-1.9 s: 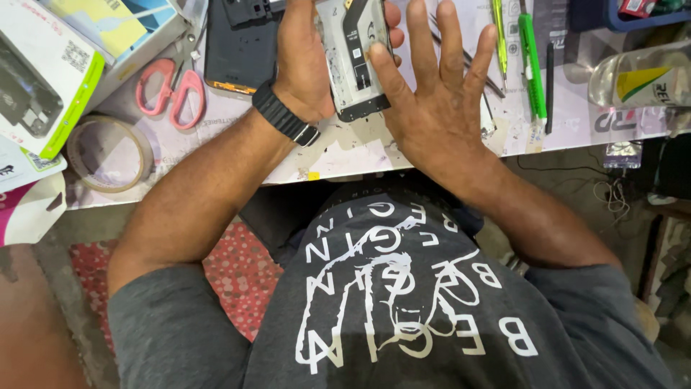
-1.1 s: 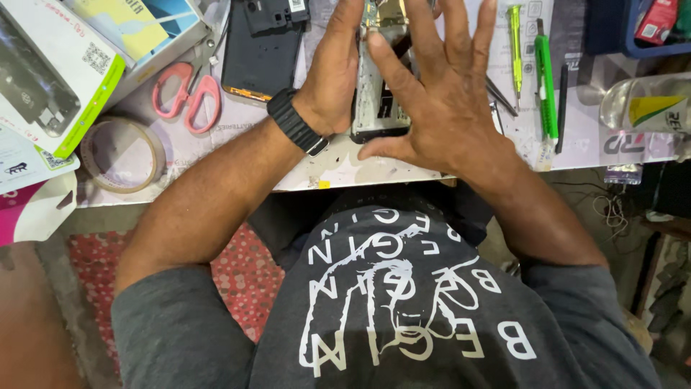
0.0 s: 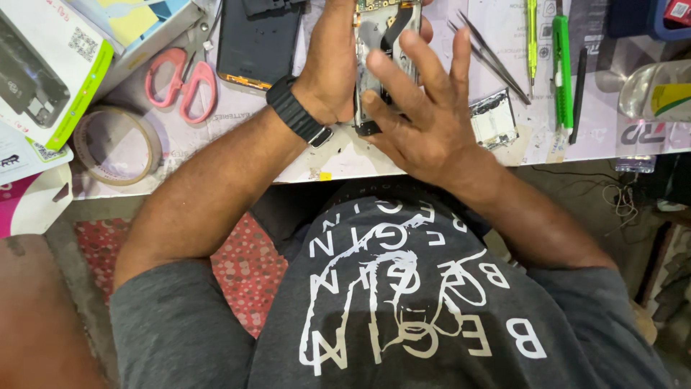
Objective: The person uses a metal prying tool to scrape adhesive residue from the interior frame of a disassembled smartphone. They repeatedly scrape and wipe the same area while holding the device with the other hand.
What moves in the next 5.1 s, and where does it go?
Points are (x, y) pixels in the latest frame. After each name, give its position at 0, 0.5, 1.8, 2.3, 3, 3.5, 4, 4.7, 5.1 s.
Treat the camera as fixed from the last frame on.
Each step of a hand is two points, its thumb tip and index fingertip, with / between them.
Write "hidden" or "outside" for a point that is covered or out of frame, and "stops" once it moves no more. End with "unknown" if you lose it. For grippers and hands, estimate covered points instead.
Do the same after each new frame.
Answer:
disassembled smartphone frame with black ribbon cable: (383, 54) (377, 63) (382, 56) (381, 58) (379, 56) (381, 56) (380, 60) (381, 76) (381, 76)
metal tweezers: (492, 58) (492, 58) (492, 58) (492, 58) (492, 58) (490, 48) (488, 76) (491, 62) (464, 62)
left hand: outside/(412, 5) outside/(396, 4) outside/(403, 17) outside/(390, 26) outside/(395, 19) outside/(418, 11) outside/(405, 19) (435, 73)/(426, 57) (428, 59)/(413, 69)
right hand: (365, 142)/(364, 90) (369, 138)/(370, 71) (369, 133)/(368, 87) (375, 137)/(373, 102) (385, 139)/(387, 108) (490, 67)/(495, 60) (479, 92)/(492, 75) (455, 99)/(478, 77) (430, 86)/(448, 67)

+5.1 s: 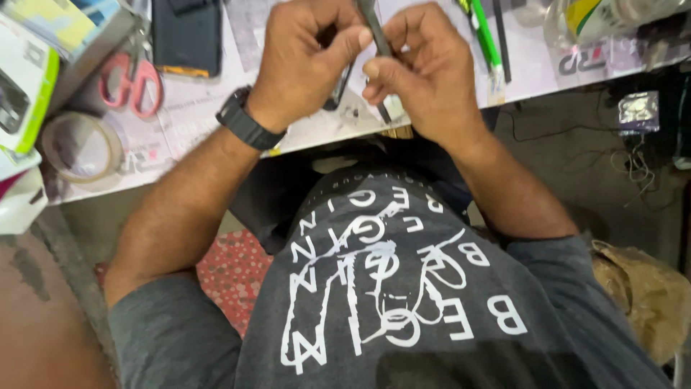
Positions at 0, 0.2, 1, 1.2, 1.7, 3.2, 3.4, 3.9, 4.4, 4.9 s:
metal tweezers: (374, 26) (451, 41) (439, 33) (386, 56) (321, 92) hidden hidden (343, 68) hidden hidden
left hand: (367, 31)/(355, 44) (337, 60)/(323, 74) (344, 180)/(341, 171) (347, 171)/(333, 161) (342, 142)/(284, 111) (342, 137)/(295, 108) (343, 135)/(294, 111) stops
right hand: (376, 59)/(390, 37) (407, 44)/(419, 24) (429, 58)/(443, 44) (404, 74)/(402, 58) (356, 95)/(352, 87) (358, 97)/(354, 84) (365, 102)/(359, 87) (367, 100)/(361, 86) (373, 112)/(368, 101) (369, 94)/(363, 84)

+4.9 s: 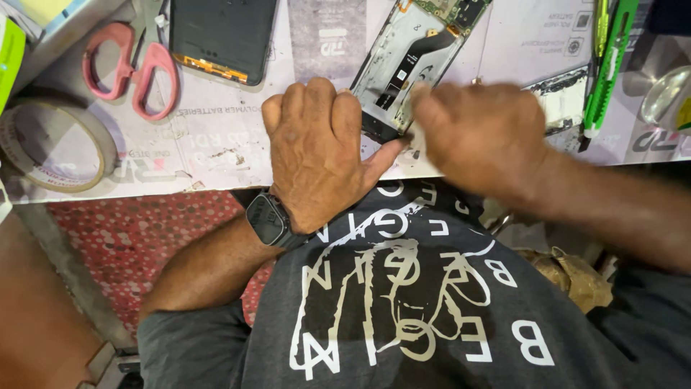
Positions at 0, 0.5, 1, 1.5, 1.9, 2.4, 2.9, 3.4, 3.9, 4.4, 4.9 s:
metal tweezers: hidden hidden (429, 40) hidden hidden hidden hidden (436, 36) (421, 63) (406, 89) (392, 113)
right hand: (439, 101)/(434, 87) (436, 106)/(435, 100) (451, 77)/(449, 80) (453, 71)/(450, 67) (452, 87)/(452, 74) (452, 85)/(450, 80) (459, 73)/(456, 73) (459, 67)/(458, 71) (457, 70)/(453, 67) (436, 113)/(435, 99) (433, 123)/(434, 110)

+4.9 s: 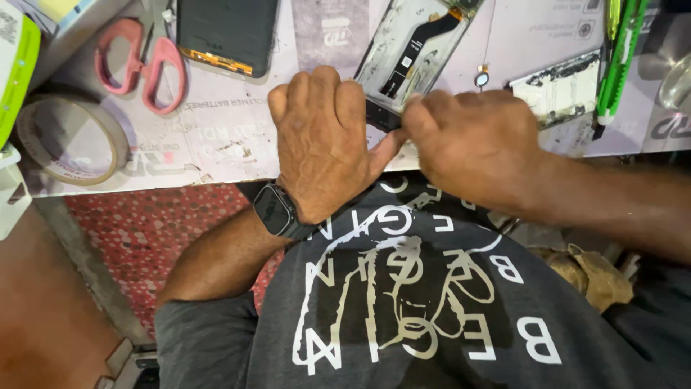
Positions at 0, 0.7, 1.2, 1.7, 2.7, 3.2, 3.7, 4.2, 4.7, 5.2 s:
metal tweezers: (393, 105) (421, 63) (402, 81) (384, 97) (391, 104) (386, 103) (404, 77) (423, 50) (386, 100) (394, 69)
right hand: (435, 114)/(435, 100) (439, 101)/(438, 88) (433, 114)/(439, 105) (413, 116)/(422, 100) (432, 104)/(433, 94) (431, 107)/(432, 91) (437, 102)/(440, 92) (439, 97)/(443, 87) (426, 108)/(431, 101) (422, 104)/(425, 89)

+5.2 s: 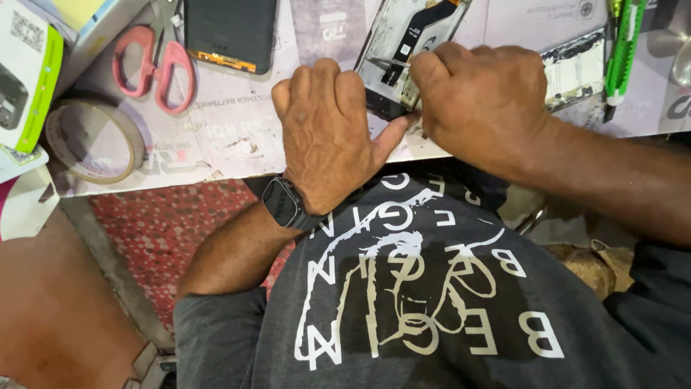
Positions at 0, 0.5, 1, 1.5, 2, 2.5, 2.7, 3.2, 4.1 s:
metal tweezers: (397, 64) hidden hidden hidden (416, 32) (424, 23) hidden hidden (401, 15)
right hand: (427, 98)/(429, 82) (437, 87)/(438, 77) (436, 85)/(439, 80) (439, 82)/(441, 77) (446, 79)/(447, 69) (449, 76)/(451, 64) (452, 81)/(451, 68) (439, 76)/(444, 70) (395, 38)/(412, 12)

